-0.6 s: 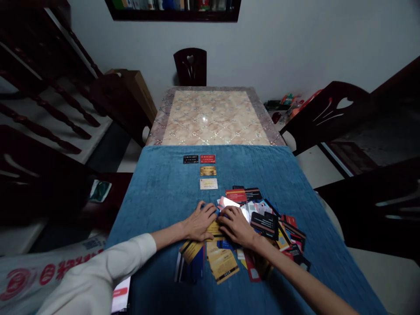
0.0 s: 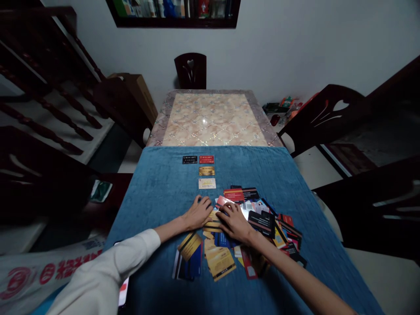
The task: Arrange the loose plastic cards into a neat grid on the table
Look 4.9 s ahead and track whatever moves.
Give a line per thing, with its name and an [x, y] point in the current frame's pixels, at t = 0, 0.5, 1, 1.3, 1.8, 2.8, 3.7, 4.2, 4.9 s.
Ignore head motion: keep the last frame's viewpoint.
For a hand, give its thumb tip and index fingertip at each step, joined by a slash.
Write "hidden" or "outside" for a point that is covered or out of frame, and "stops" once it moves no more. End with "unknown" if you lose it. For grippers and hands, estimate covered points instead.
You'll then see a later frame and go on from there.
gold card with black stripe: [213, 219] [214, 217] [214, 216] [214, 213] [212, 208] [211, 207] [211, 191] [209, 174] [208, 170]
left hand: [213, 220]/[212, 210] [212, 223]/[213, 213] [211, 220]/[210, 217] [210, 212]/[212, 213] [203, 209]/[211, 207] [203, 208]/[211, 204] [206, 197]/[211, 184] [204, 181]/[208, 169] [203, 174]/[205, 169]
right hand: [220, 225]/[215, 213] [220, 223]/[216, 212] [221, 219]/[216, 214] [221, 213]/[216, 210] [224, 210]/[216, 203] [222, 210]/[214, 203] [219, 195]/[215, 184] [216, 179]/[213, 168] [213, 173]/[212, 166]

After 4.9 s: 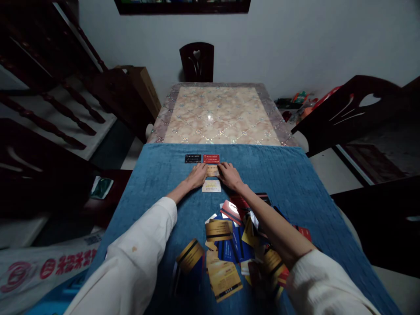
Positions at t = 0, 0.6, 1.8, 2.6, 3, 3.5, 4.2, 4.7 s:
gold card with black stripe: [190, 255] [190, 255] [190, 255] [194, 253] [191, 255] [193, 252] [193, 246] [193, 242]
left hand: [206, 175]/[210, 169] [206, 176]/[209, 172] [216, 216]/[225, 205] [196, 267]/[200, 246] [192, 275]/[191, 253] [196, 277]/[195, 251] [189, 262]/[191, 248] [187, 257]/[189, 251]
right hand: [218, 174]/[217, 166] [218, 174]/[216, 170] [233, 215]/[227, 205] [212, 258]/[203, 248] [201, 261]/[189, 249] [201, 260]/[193, 245] [201, 255]/[195, 241] [199, 252]/[198, 243]

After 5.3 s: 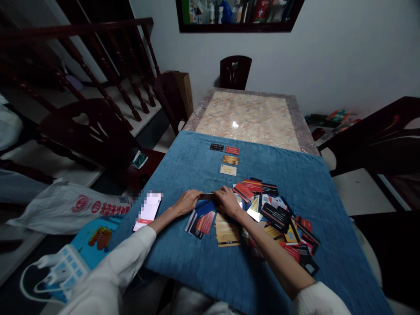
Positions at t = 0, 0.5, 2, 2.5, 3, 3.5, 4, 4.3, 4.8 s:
gold card with black stripe: [207, 196] [206, 195] [207, 192] [207, 192] [206, 191] [209, 187] [217, 179] [224, 174] [229, 162]
left hand: [199, 196]/[205, 196] [198, 196]/[205, 194] [200, 191]/[207, 186] [199, 193]/[205, 189] [198, 193]/[205, 188] [203, 192]/[209, 183] [210, 185]/[217, 175] [215, 179]/[222, 170] [221, 168]/[228, 160]
right hand: [218, 200]/[211, 193] [217, 198]/[212, 191] [215, 195]/[209, 190] [220, 195]/[213, 188] [217, 197]/[212, 187] [219, 193]/[216, 183] [224, 186]/[223, 176] [230, 181]/[229, 170] [235, 171]/[234, 161]

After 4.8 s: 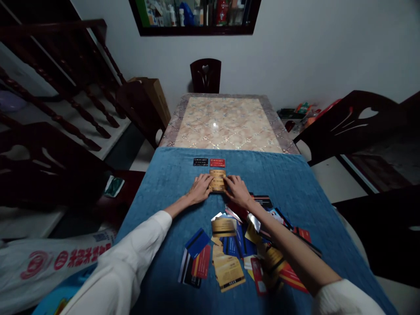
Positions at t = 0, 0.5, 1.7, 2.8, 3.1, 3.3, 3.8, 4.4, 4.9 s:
gold card with black stripe: [217, 183] [218, 176] stops
dark blue card: [197, 242] [197, 242] [197, 242] [197, 242] [197, 242] [197, 242] [197, 242] [201, 210] [203, 211]
red-orange striped card: [201, 262] [201, 262] [201, 262] [201, 262] [201, 262] [201, 262] [202, 255] [206, 238] [209, 224]
lavender card with black stripe: [184, 266] [184, 266] [184, 266] [184, 266] [184, 266] [184, 266] [190, 254] [197, 240] [200, 237]
gold card with black stripe: [223, 227] [223, 227] [223, 227] [223, 227] [223, 227] [223, 227] [223, 227] [228, 208] [225, 206]
pale gold card with black edge band: [230, 274] [230, 274] [230, 274] [230, 274] [230, 274] [230, 274] [227, 271] [225, 244] [227, 251]
left hand: [210, 190]/[216, 179] [211, 181]/[216, 171] [211, 178]/[215, 173] [211, 198]/[218, 193] [212, 215]/[219, 211] [210, 246]/[221, 238] [191, 292]/[203, 292] [213, 238]/[220, 235] [204, 235]/[203, 214]
right hand: [225, 189]/[222, 178] [226, 181]/[222, 172] [224, 178]/[221, 172] [229, 199]/[224, 191] [229, 219]/[222, 210] [226, 244]/[220, 228] [220, 293]/[209, 255] [218, 249]/[222, 223] [225, 216]/[228, 201]

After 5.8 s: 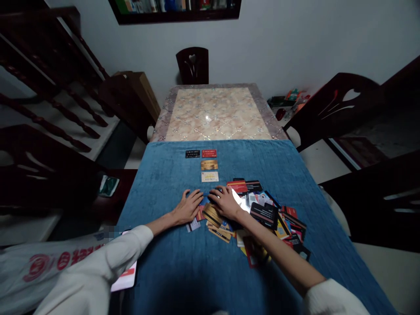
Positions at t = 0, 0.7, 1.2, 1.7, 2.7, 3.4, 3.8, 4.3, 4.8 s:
dark blue card: [204, 200] [203, 196] [203, 199] [203, 197] [201, 192] [200, 189] [194, 188] [195, 194] [194, 195]
left hand: [199, 207]/[206, 198] [199, 201]/[202, 195] [198, 203]/[199, 202] [197, 198]/[198, 201] [194, 192]/[200, 196] [192, 192]/[199, 192] [194, 193]/[199, 184] [185, 197]/[194, 193] [185, 199]/[194, 194]
right hand: [212, 205]/[207, 195] [205, 203]/[205, 192] [210, 202]/[206, 198] [207, 198]/[207, 198] [211, 194]/[206, 191] [203, 185]/[201, 184] [198, 190]/[196, 188] [205, 194]/[199, 193] [203, 192]/[199, 191]

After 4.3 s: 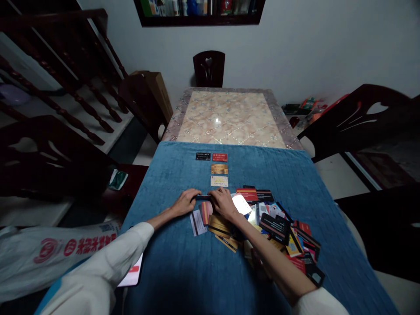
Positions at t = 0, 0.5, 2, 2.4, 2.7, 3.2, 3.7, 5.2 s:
dark blue card: [204, 197] [203, 198] [203, 197] [202, 198] [201, 197] [198, 194] [195, 192] [199, 194]
left hand: [193, 199]/[203, 196] [193, 201]/[203, 197] [195, 199]/[201, 198] [195, 198]/[202, 198] [194, 196]/[201, 195] [192, 193]/[199, 190] [191, 195]/[195, 185] [191, 198]/[197, 191]
right hand: [213, 199]/[208, 196] [212, 196]/[208, 194] [212, 197]/[207, 196] [212, 197]/[207, 196] [212, 196]/[206, 194] [205, 199]/[201, 186] [201, 198]/[199, 185] [206, 199]/[207, 189]

